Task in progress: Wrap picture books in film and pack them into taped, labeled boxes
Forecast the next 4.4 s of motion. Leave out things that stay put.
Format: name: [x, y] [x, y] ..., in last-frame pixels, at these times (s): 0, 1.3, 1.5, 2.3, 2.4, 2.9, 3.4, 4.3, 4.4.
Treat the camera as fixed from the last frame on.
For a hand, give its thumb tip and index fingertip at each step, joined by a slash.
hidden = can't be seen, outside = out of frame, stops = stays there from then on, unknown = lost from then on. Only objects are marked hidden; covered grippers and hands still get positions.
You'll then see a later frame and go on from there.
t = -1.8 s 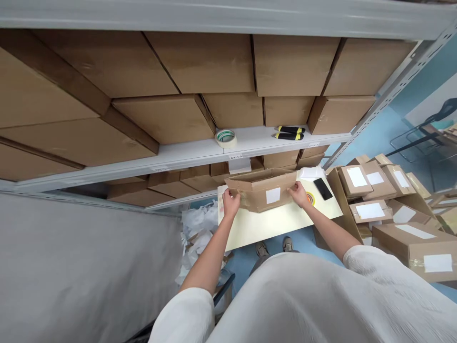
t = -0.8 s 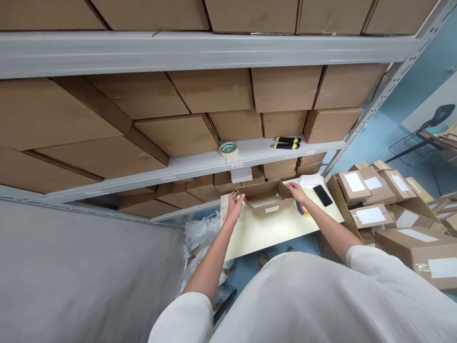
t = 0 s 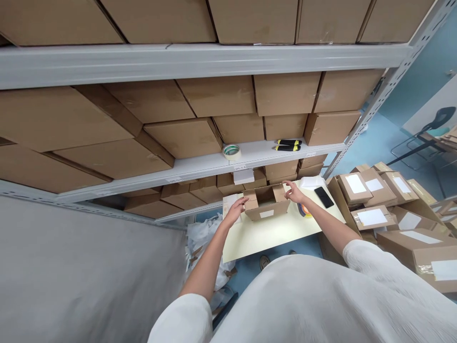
orange and blue tape dispenser: [303, 210] [305, 203] [304, 203] [304, 197] [305, 192] [273, 191] stops
left hand: [246, 207]/[249, 200] [251, 205]/[251, 198] [254, 201]/[253, 194] [256, 200]/[257, 192] [256, 200]/[257, 193] [258, 201]/[258, 193] [256, 201]/[257, 193] [261, 192]/[263, 194] [261, 192]/[262, 194]
right hand: [285, 196]/[282, 183] [299, 211]/[301, 208] [299, 211]/[301, 207] [308, 203]/[307, 203] [309, 197]/[307, 197] [282, 186]/[282, 189] [286, 197]/[282, 188] stops

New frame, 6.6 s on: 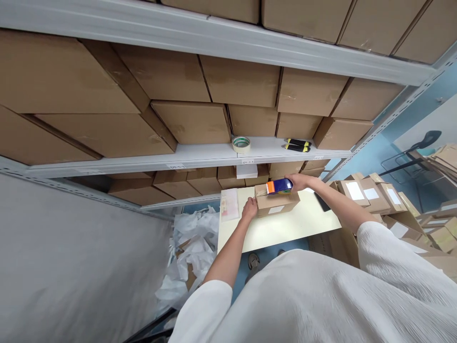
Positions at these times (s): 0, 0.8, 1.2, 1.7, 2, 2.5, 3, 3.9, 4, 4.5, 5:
orange and blue tape dispenser: [279, 186] [280, 187] [282, 186] [299, 184] [312, 185] [312, 186] [314, 186] [303, 188] [304, 189] [313, 198] [309, 204]
left hand: [254, 200]/[254, 201] [272, 207]/[261, 182] [269, 210]/[262, 183] [269, 209]/[261, 184] [267, 211]/[260, 185] [266, 212]/[261, 185] [267, 213]/[261, 186] [269, 213]/[263, 186] stops
right hand: [290, 193]/[286, 185] [289, 193]/[284, 183] [291, 193]/[286, 184] [308, 193]/[304, 183] [319, 190]/[315, 183] [321, 192]/[315, 184] [324, 194]/[318, 185] [310, 191]/[306, 185] [308, 190]/[305, 186] [309, 197]/[313, 196] [310, 210]/[311, 205]

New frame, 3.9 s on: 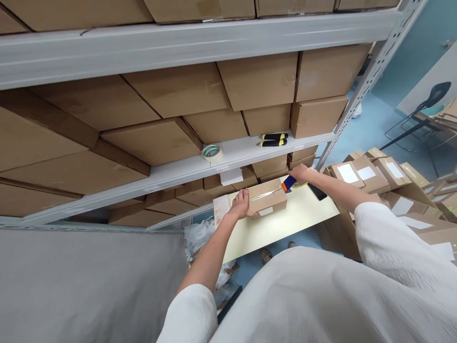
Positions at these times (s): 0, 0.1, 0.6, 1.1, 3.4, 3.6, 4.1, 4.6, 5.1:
small cardboard box with white label: [266, 197] [266, 197] [267, 198] [267, 198] [260, 207] stops
orange and blue tape dispenser: [290, 183] [290, 183] [303, 191] [301, 196] [300, 203] stops
left hand: [256, 215]/[248, 189] [257, 215]/[249, 189] [258, 215]/[250, 188] [258, 215]/[250, 189] [232, 208]/[231, 206] [242, 205]/[244, 199] [247, 222]/[242, 201] [243, 223]/[234, 206] [235, 215]/[232, 207]
right hand: [298, 183]/[294, 178] [296, 183]/[293, 179] [299, 189]/[304, 187] [303, 202]/[304, 196] [283, 192]/[281, 193] [275, 192]/[270, 190] [277, 212]/[269, 191] [275, 216]/[266, 187] [275, 216]/[266, 187]

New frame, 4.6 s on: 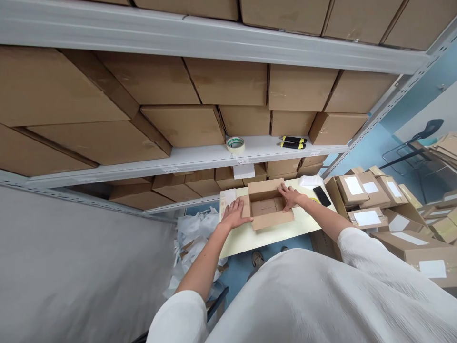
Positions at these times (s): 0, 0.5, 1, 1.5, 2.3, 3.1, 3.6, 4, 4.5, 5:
film-wrapped pink picture book: [228, 200] [228, 200] [229, 205] [230, 203] [228, 205] [267, 197] [269, 206] [269, 206] [269, 206] hidden
left hand: [251, 218]/[243, 200] [244, 209]/[240, 201] [226, 208]/[221, 209] [231, 208]/[220, 206] [230, 210]/[224, 206] [259, 201]/[260, 196] [242, 194]/[243, 190] [236, 209]/[236, 205] [245, 221]/[253, 208] [256, 213]/[249, 203]
right hand: [283, 215]/[276, 187] [283, 216]/[276, 187] [283, 216]/[277, 187] [283, 216]/[277, 187] [282, 216]/[276, 188] [283, 215]/[278, 186] [283, 205]/[282, 184] [295, 193]/[295, 190] [285, 199]/[286, 185] [288, 199]/[283, 191]

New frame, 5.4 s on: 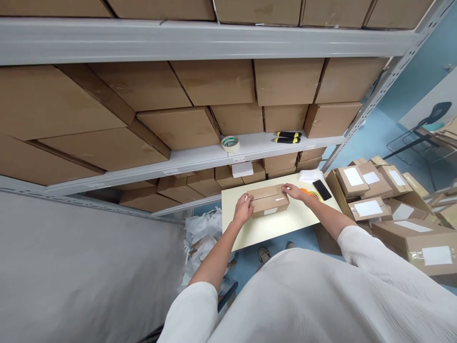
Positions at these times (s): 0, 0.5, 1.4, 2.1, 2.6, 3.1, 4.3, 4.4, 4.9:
orange and blue tape dispenser: [310, 194] [308, 196] [309, 191] [264, 192] stops
left hand: [253, 205]/[253, 197] [256, 206]/[257, 200] [256, 207]/[256, 200] [255, 206]/[256, 198] [254, 207]/[256, 198] [256, 207]/[256, 198] [249, 195]/[251, 199] [247, 195]/[249, 199] [239, 198]/[241, 202]
right hand: [283, 188]/[281, 188] [308, 194]/[309, 196] [308, 199]/[309, 197] [279, 195]/[276, 193] [275, 193]/[274, 190] [279, 198]/[273, 190] [277, 199]/[271, 191] [276, 199]/[270, 191] [280, 197]/[274, 189]

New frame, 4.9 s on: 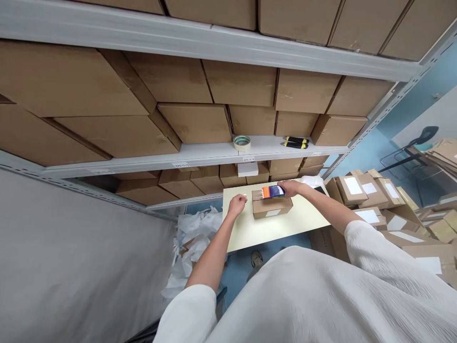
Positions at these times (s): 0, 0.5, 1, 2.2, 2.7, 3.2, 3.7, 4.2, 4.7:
orange and blue tape dispenser: [273, 191] [270, 193] [267, 194] [267, 195] [271, 195] [295, 191] [307, 191] [301, 194] [301, 198]
left hand: [245, 197]/[245, 202] [246, 201]/[247, 205] [248, 202]/[251, 206] [263, 212]/[257, 191] [262, 212]/[255, 194] unknown
right hand: [285, 199]/[279, 191] [281, 199]/[276, 191] [278, 199]/[274, 191] [277, 199]/[273, 191] [284, 196]/[277, 190] [306, 193]/[300, 187] [319, 193]/[311, 187] [313, 196]/[305, 190] [305, 201]/[300, 196]

